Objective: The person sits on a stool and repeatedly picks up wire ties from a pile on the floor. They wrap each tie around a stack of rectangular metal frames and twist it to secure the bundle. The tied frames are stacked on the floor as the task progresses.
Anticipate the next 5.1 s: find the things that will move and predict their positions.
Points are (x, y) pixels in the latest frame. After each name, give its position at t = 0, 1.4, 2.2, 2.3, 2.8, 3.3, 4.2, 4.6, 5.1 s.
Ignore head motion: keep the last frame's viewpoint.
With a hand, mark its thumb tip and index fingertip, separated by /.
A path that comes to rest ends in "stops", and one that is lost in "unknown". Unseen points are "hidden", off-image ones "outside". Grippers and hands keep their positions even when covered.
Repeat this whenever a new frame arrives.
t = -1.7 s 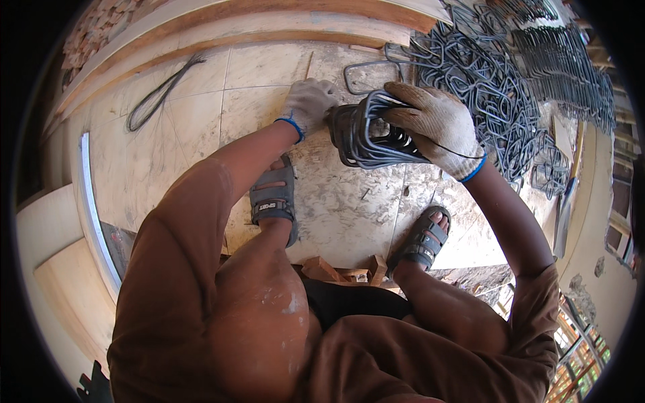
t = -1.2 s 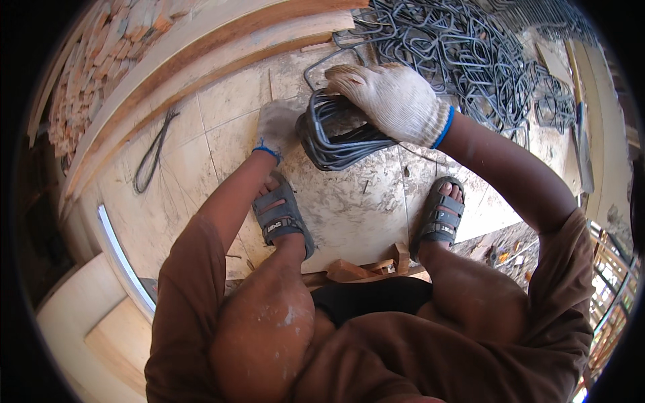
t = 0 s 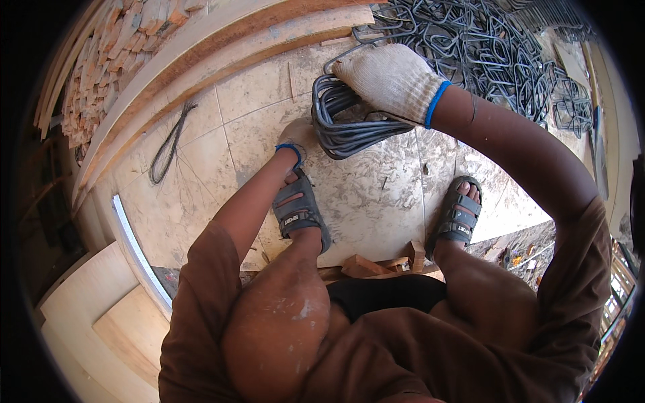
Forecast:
stack of rectangular metal frames: (361, 116) (355, 113) (362, 117) (358, 117) (365, 119) (359, 116) (370, 134) (365, 136) (342, 107)
thin wire tie strands: hidden (224, 198) (254, 187) (254, 187) (287, 152) (300, 135) (319, 156) (318, 152) (271, 117)
left hand: (318, 126)/(316, 124) (272, 179)/(275, 188) (256, 131)/(256, 122) (187, 119)/(204, 113) (308, 154)/(316, 131) (281, 114)/(301, 119) (308, 117)/(322, 127) (303, 124)/(315, 133) (347, 133)/(312, 118)
right hand: (353, 99)/(348, 70) (362, 104)/(347, 69) (364, 108)/(352, 76) (367, 90)/(352, 80) (371, 108)/(353, 76) (364, 96)/(350, 72) (367, 101)/(352, 98) (362, 126)/(350, 103) (336, 82)/(316, 62)

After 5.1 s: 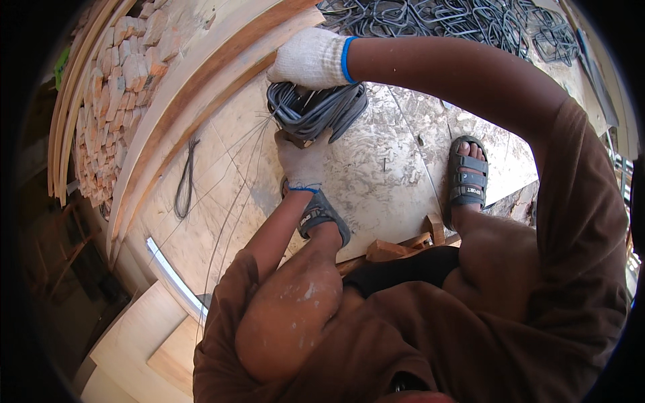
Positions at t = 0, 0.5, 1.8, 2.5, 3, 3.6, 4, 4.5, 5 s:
stack of rectangular metal frames: (316, 107) (335, 121) (316, 118) (314, 123) (321, 121) (321, 121) (322, 115) (326, 113) (327, 105)
thin wire tie strands: (254, 136) (254, 136) (243, 138) (257, 134) (269, 130) (234, 93) (251, 84) (262, 76) (260, 67)
left hand: (330, 129)/(296, 125) (337, 136)/(312, 122) (313, 147)/(304, 169) (270, 164)/(291, 166) (259, 130)/(273, 118) (270, 135)/(287, 135) (258, 123)/(279, 128) (258, 117)/(276, 112) (262, 112)/(277, 104)
right hand: (300, 87)/(277, 76) (328, 118)/(293, 95) (325, 132)/(269, 96) (285, 122)/(267, 119) (284, 136)/(273, 126) (203, 113)/(224, 123) (222, 100)/(237, 83) (297, 81)/(293, 38) (353, 57)/(347, 60)

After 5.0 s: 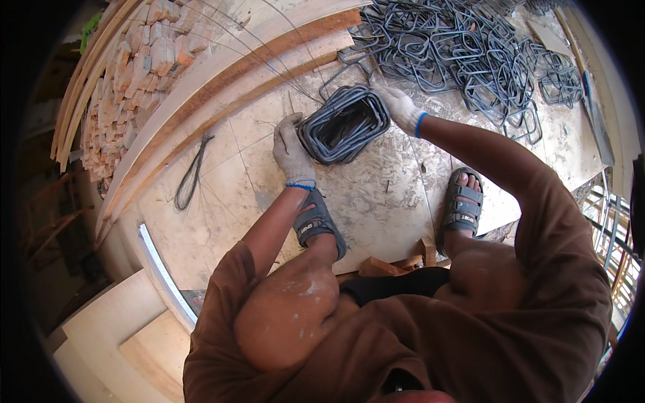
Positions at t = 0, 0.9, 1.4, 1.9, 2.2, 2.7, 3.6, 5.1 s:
stack of rectangular metal frames: (343, 124) (342, 126) (345, 138) (353, 137) (356, 140) (358, 148) (358, 156) (355, 149)
thin wire tie strands: (287, 79) hidden hidden hidden hidden hidden (294, 116) hidden
left hand: (282, 121)/(297, 116) (296, 126)/(310, 124) (302, 133)/(317, 133) (298, 132)/(314, 143) (303, 126)/(318, 126) (306, 133)/(314, 135) (296, 134)/(290, 151) (335, 194)/(345, 197)
right hand: (371, 83)/(365, 85) (369, 104)/(364, 112) (383, 166)/(376, 140) (335, 70)/(344, 61) (310, 74)/(314, 73) (308, 105)/(305, 105) (294, 106)/(305, 101) (389, 200)/(386, 192)

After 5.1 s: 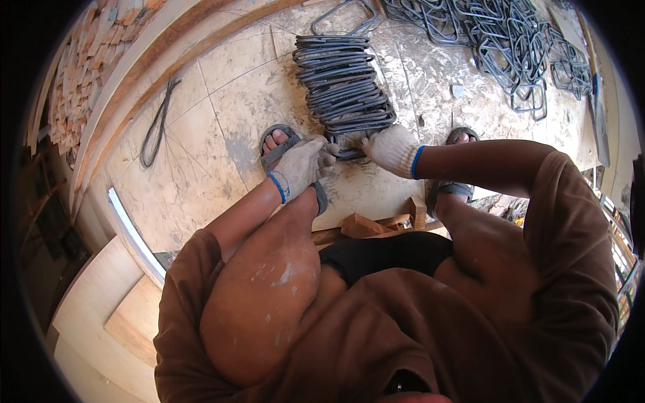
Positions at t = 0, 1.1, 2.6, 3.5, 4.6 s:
thin wire tie strands: hidden hidden (339, 149) (268, 68) (227, 104)
left hand: (318, 141)/(329, 145) (294, 120)/(305, 127) (308, 122)/(316, 127) (281, 96)/(295, 104) (244, 105)/(251, 112)
right hand: (378, 152)/(375, 143) (375, 125)/(366, 70) (312, 23)/(324, 25) (285, 59)/(282, 55) (289, 87)/(284, 78)

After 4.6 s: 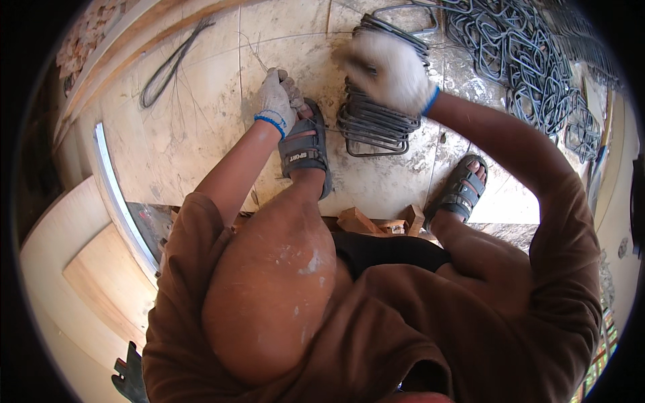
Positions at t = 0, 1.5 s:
stack of rectangular metal frames: (383, 96) (383, 80)
thin wire tie strands: (260, 60) (348, 128)
left hand: (277, 68)/(283, 77) (327, 131)/(311, 112)
right hand: (343, 65)/(340, 54) (364, 129)/(354, 96)

